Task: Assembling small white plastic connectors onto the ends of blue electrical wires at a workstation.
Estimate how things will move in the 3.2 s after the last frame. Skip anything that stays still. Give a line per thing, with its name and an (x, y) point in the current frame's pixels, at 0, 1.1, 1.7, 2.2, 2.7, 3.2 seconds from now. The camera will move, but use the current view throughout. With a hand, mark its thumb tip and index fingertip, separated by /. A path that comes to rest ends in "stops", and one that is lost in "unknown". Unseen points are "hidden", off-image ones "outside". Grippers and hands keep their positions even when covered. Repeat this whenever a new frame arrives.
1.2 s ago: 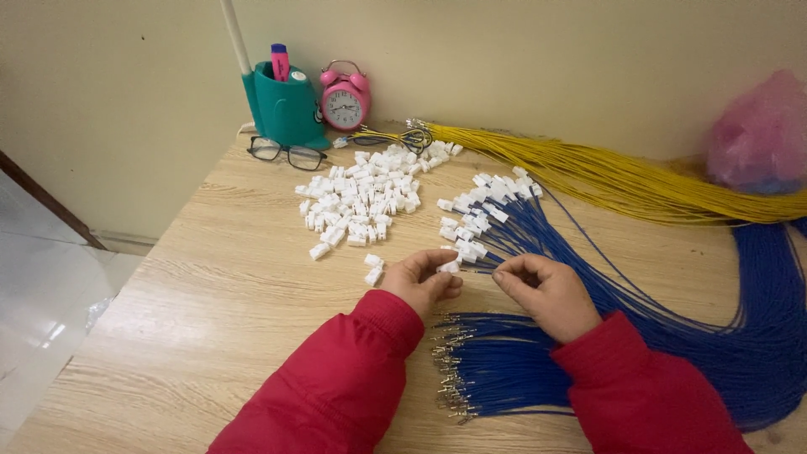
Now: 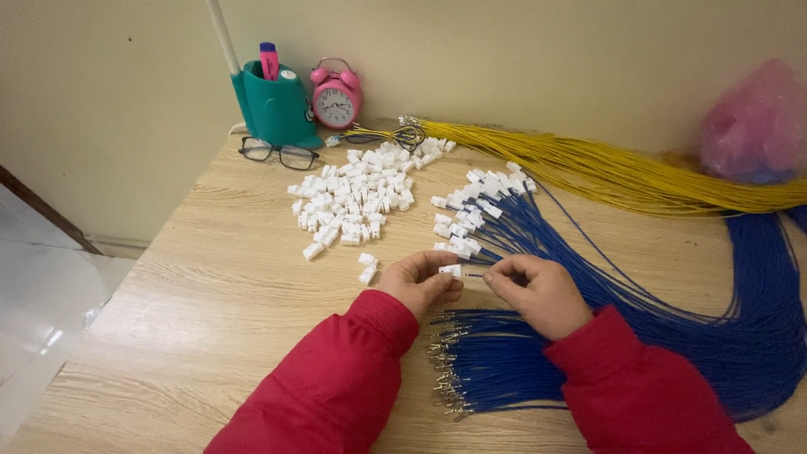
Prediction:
white plastic connector: (368, 260) (368, 260) hidden hidden (391, 223) (410, 235)
white plastic connector: (367, 274) (367, 274) (371, 265) (374, 258) (395, 248) (409, 261)
left hand: (451, 279)/(454, 258) (446, 281)/(453, 257) (381, 246)/(367, 238) (380, 267)/(371, 250) (394, 230)/(391, 226) (410, 239)/(411, 239)
right hand: (493, 277)/(488, 279) (485, 279)/(480, 277) (492, 274)/(489, 267) (493, 279)/(488, 269) (492, 283)/(487, 273) (502, 279)/(511, 244)

